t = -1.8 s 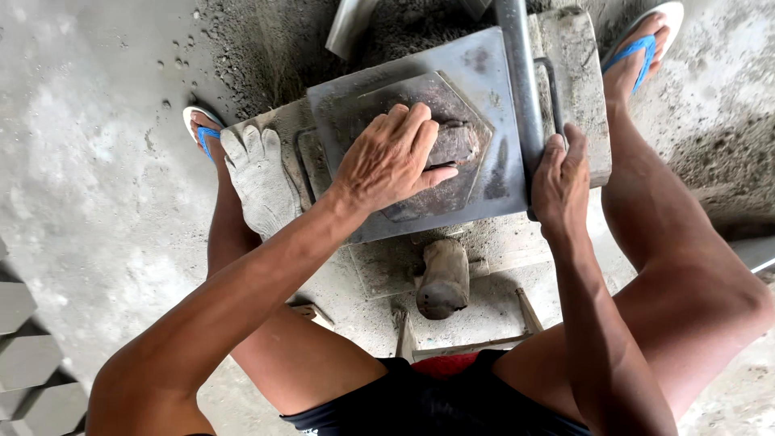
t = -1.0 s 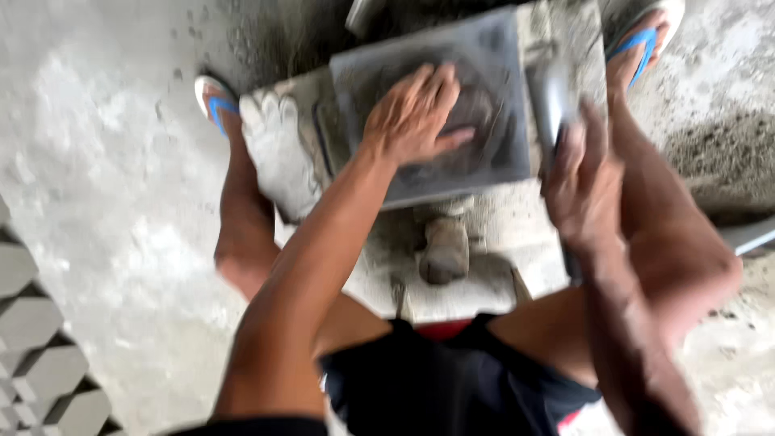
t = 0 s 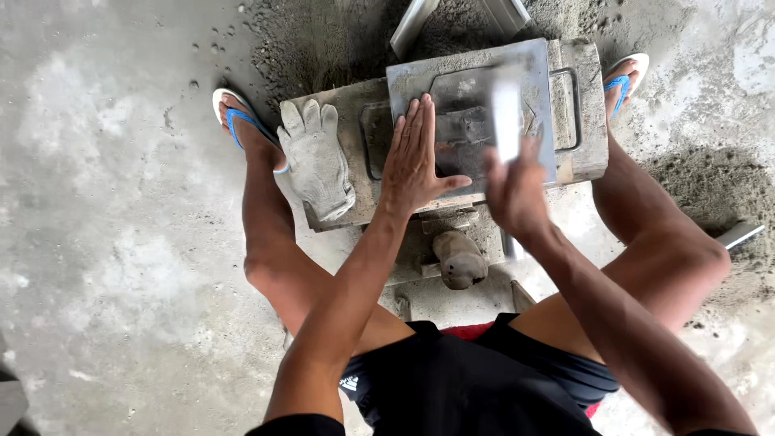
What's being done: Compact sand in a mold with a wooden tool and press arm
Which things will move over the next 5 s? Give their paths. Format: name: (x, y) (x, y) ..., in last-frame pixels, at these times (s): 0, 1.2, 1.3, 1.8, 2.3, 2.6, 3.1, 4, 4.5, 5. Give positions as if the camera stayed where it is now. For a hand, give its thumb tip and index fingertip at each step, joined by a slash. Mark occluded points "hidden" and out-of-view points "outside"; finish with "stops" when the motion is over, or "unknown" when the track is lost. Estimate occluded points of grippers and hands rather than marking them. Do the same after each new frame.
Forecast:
metal pipe: (507, 157) (605, 141) (605, 124) (577, 108) stops
square metal mold with handles: (472, 119) (467, 125) (461, 139) (467, 127) (456, 119) (460, 142) (479, 275) (450, 244) stops
hexagonal press lid with handle: (472, 127) (479, 121) (479, 121) (478, 127) (459, 113) (455, 137) (481, 286) (483, 275) (445, 250) (333, 159)
left hand: (476, 186)/(431, 105) (388, 112)/(349, 93) (365, 112)/(363, 116) (358, 107)/(367, 128) (350, 167)/(364, 166) (362, 82)/(368, 78) (385, 259)/(388, 277) (496, 312)/(484, 271) (455, 277)/(439, 238) (354, 183)/(327, 151)
right hand: (500, 152)/(513, 130) (594, 111)/(579, 162) (583, 100)/(598, 123) (573, 83)/(585, 64) (518, 33)/(507, 46) (556, 133)/(552, 152) (564, 242)/(541, 259) (501, 311)/(490, 284) (464, 269)/(441, 252) (361, 182)/(337, 163)

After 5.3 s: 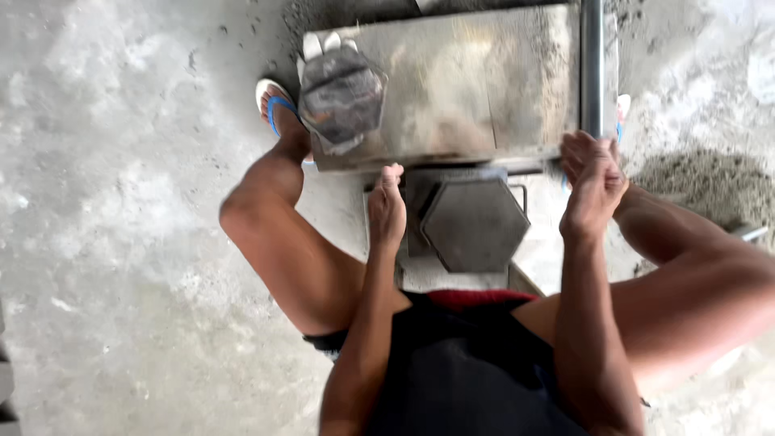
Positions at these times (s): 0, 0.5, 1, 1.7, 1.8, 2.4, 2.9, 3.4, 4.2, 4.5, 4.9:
hexagonal concrete paver: (475, 225) (472, 225) hidden hidden hidden outside outside outside outside hidden hidden
left hand: (393, 169)/(398, 163) (388, 205)/(421, 211) outside unknown
right hand: (569, 139)/(556, 136) (522, 201)/(500, 205) outside outside outside outside outside outside outside outside outside

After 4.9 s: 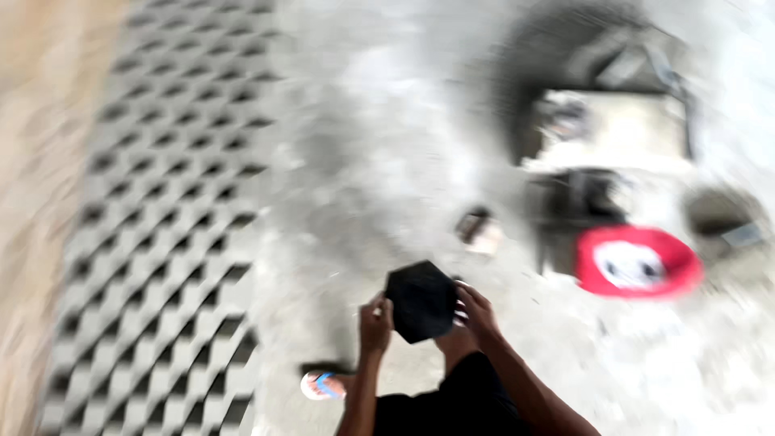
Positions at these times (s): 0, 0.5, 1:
black hexagonal plate: (421, 300) (602, 189) (734, 118)
left hand: (398, 304)/(397, 311) (609, 159)/(594, 151) (702, 113)/(692, 100)
right hand: (467, 295)/(467, 289) (639, 203)/(631, 203) outside

